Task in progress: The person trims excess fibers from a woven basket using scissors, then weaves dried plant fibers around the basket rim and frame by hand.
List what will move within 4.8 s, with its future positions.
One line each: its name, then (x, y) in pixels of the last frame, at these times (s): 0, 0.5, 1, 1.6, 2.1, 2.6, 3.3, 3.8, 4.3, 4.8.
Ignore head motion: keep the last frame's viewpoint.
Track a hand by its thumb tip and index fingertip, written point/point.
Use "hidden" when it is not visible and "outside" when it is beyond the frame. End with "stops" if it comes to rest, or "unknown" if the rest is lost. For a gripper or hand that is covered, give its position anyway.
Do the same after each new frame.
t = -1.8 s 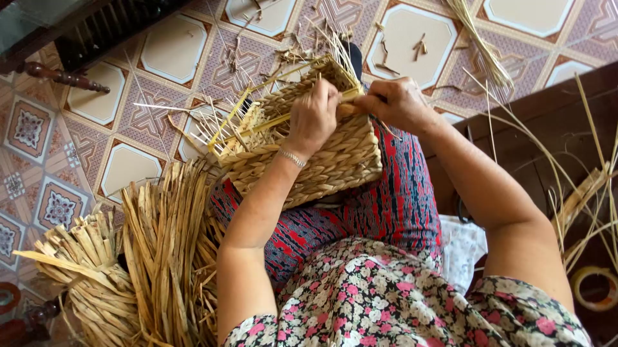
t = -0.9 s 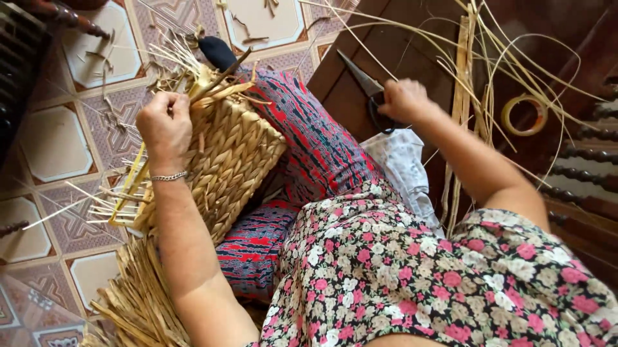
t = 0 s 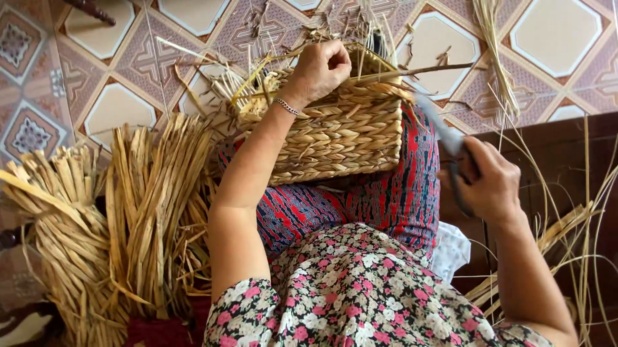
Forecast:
woven rectangular basket: (323, 125) (329, 126) (330, 130) (321, 120) (312, 124) (312, 112) (316, 111) (305, 86) (310, 82) (314, 84)
black-handled scissors: (452, 149) (395, 111) (395, 105) (412, 123) (387, 115) (354, 133) (340, 127) (332, 97) (331, 114) (323, 122)
dried fiber weaving strand: (406, 73) (413, 68) (415, 73) (369, 12) stops
left hand: (347, 62)/(343, 66) (357, 67)/(351, 72) (358, 59)/(355, 66) (350, 112)/(341, 113) (338, 110)/(329, 116) (287, 141)/(284, 140) (294, 132)/(294, 137) (287, 114)/(283, 104) (286, 106)/(282, 108) (289, 111)/(285, 110)
right hand: (444, 167)/(468, 137) (403, 139)/(415, 100) (395, 127)/(419, 99) (420, 141)/(431, 111) (397, 129)/(399, 100) (378, 142)/(372, 114) (373, 134)/(356, 110) (367, 102)/(356, 74) (361, 132)/(351, 95) (351, 140)/(342, 102)

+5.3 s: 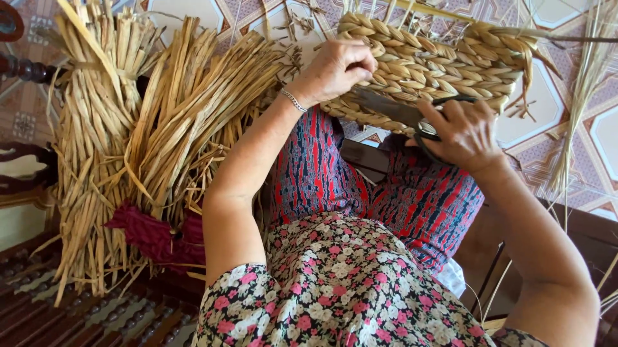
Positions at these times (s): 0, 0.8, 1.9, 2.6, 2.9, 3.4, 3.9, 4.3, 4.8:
woven rectangular basket: (425, 72) (418, 78) (424, 80) (414, 93) (415, 86) (427, 79) (419, 85) (427, 84) (430, 84)
black-handled scissors: (413, 118) (431, 84) (392, 24) (360, 52) (368, 45) (371, 39) (360, 55) stops
left hand: (373, 74)/(367, 76) (296, 25)/(302, 19) (347, 71)/(350, 54) (351, 47)/(343, 49) (330, 53)/(330, 40) (342, 47)/(341, 52) (348, 42)/(347, 43) (348, 39)/(348, 42) (356, 40)/(355, 42)
right hand: (408, 140)/(421, 100) (427, 113)/(445, 73) (407, 53)/(421, 3) (376, 49)/(390, 46) (394, 43)/(409, 35) (393, 60)/(416, 25) (371, 50)/(379, 40) (382, 57)/(384, 42) (375, 55)/(387, 47)

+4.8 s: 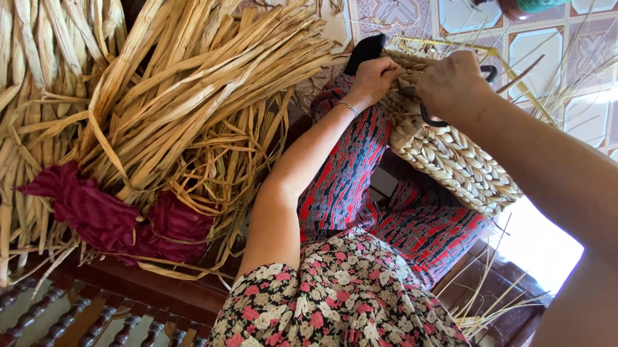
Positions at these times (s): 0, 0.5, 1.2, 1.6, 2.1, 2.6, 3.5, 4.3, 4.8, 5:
woven rectangular basket: (454, 140) (457, 143) (465, 141) (460, 131) (471, 125) (480, 135) (481, 130) (455, 127) (469, 138) (468, 139)
black-handled scissors: (417, 96) (417, 97) (460, 79) (525, 127) (488, 135) (554, 178) (501, 188) (520, 210) (487, 184) (501, 193)
left hand: (402, 70)/(397, 70) (405, 70)/(401, 74) (387, 66)/(390, 59) (405, 110)/(402, 106) (410, 104)/(404, 101) (421, 120)/(433, 114) (425, 136)/(425, 133) (422, 117)/(421, 118) (429, 124)/(428, 122) (429, 94)/(430, 92)
right hand: (433, 100)/(446, 98) (421, 128)/(453, 98) (458, 109)/(489, 84) (503, 161)/(529, 128) (467, 166)/(481, 121) (484, 193)/(516, 166) (430, 195)/(458, 173) (438, 207)/(471, 186) (420, 186)/(444, 160) (422, 192)/(450, 168)

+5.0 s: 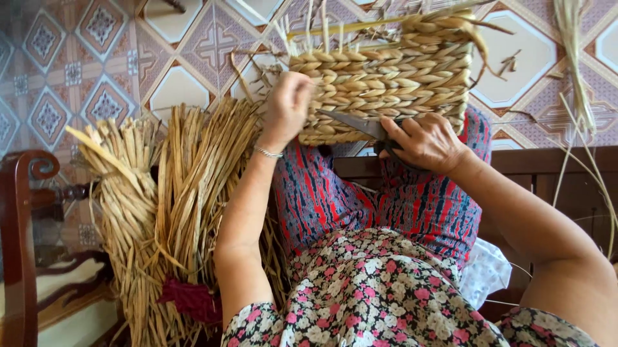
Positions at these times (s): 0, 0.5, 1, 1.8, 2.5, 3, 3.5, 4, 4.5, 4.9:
woven rectangular basket: (381, 82) (374, 89) (374, 101) (365, 108) (363, 115) (365, 113) (362, 110) (361, 114) stops
black-handled scissors: (377, 130) (553, 123) (564, 202) outside stops
dried fiber weaving strand: (464, 12) (488, 11) (507, 28) (498, 57) (525, 116) (486, 39) (484, 60) (469, 61) (454, 83) (458, 80)
left hand: (308, 85)/(307, 84) (393, 27)/(390, 13) (424, 43)/(419, 35) (422, 60)/(416, 62) (420, 74)/(424, 71) (415, 85)/(427, 73) (411, 40)/(406, 53) (417, 78)/(430, 72) (420, 80)/(424, 81) (417, 76)/(420, 75)
right hand: (386, 153)/(384, 118) (446, 147)/(475, 118) (498, 208)/(534, 200) (493, 131)/(498, 114) (574, 162)/(573, 162) (429, 88)/(433, 73) (436, 97)/(438, 75) (430, 97)/(439, 78) (456, 98)/(449, 81) (444, 86)/(444, 75)

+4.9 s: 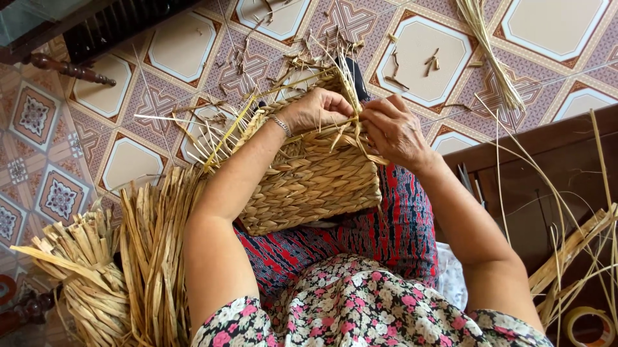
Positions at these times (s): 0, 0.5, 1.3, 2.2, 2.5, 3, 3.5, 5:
woven rectangular basket: (307, 166) (307, 168) (302, 158) (302, 160) (303, 158) (302, 150) (306, 148) (298, 165)
dried fiber weaving strand: (357, 127) (358, 129) (370, 99) (406, 98) (388, 99) (242, 135) (198, 187) (240, 180)
left hand: (347, 116)/(351, 114) (354, 114)/(348, 112) (358, 131)/(364, 109) (352, 120)/(352, 99) (359, 107)/(349, 124) (215, 142)/(218, 151) (171, 180)/(191, 183) (192, 163)/(202, 177)
right hand: (364, 124)/(361, 115) (366, 122)/(362, 113) (390, 87)/(390, 89) (475, 63)/(476, 66) (505, 66)/(502, 73) (429, 77)/(432, 76) (427, 99)/(421, 98) (431, 183)/(432, 185)

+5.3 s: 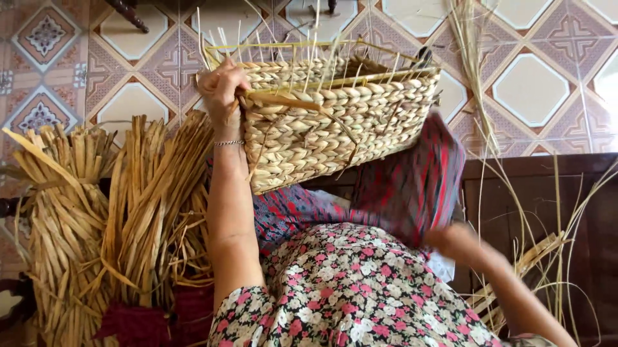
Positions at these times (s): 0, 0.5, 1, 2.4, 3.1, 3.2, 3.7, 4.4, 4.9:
woven rectangular basket: (333, 116) (324, 118) (321, 116) (315, 121) (318, 120) (316, 116) (322, 118) (335, 120) (327, 117)
dried fiber weaving strand: (285, 101) (279, 107) (284, 121) (284, 121) (284, 121) (290, 125) (281, 130) (284, 136) (284, 141)
left hand: (234, 70)/(242, 87) (225, 80)/(238, 95) (202, 94)/(210, 87) (215, 149)/(206, 133) (235, 136)/(230, 113) (243, 134)/(243, 112) (256, 128)/(256, 118) (273, 126)/(274, 122) (277, 123)/(281, 119)
right hand: (435, 243)/(425, 242) (343, 99)/(348, 84) (337, 92)/(348, 97) (337, 96)/(347, 102) (338, 98)/(352, 98) (341, 98)/(349, 97) (301, 153)/(298, 142) (284, 121)/(287, 114) (286, 140)/(281, 130)

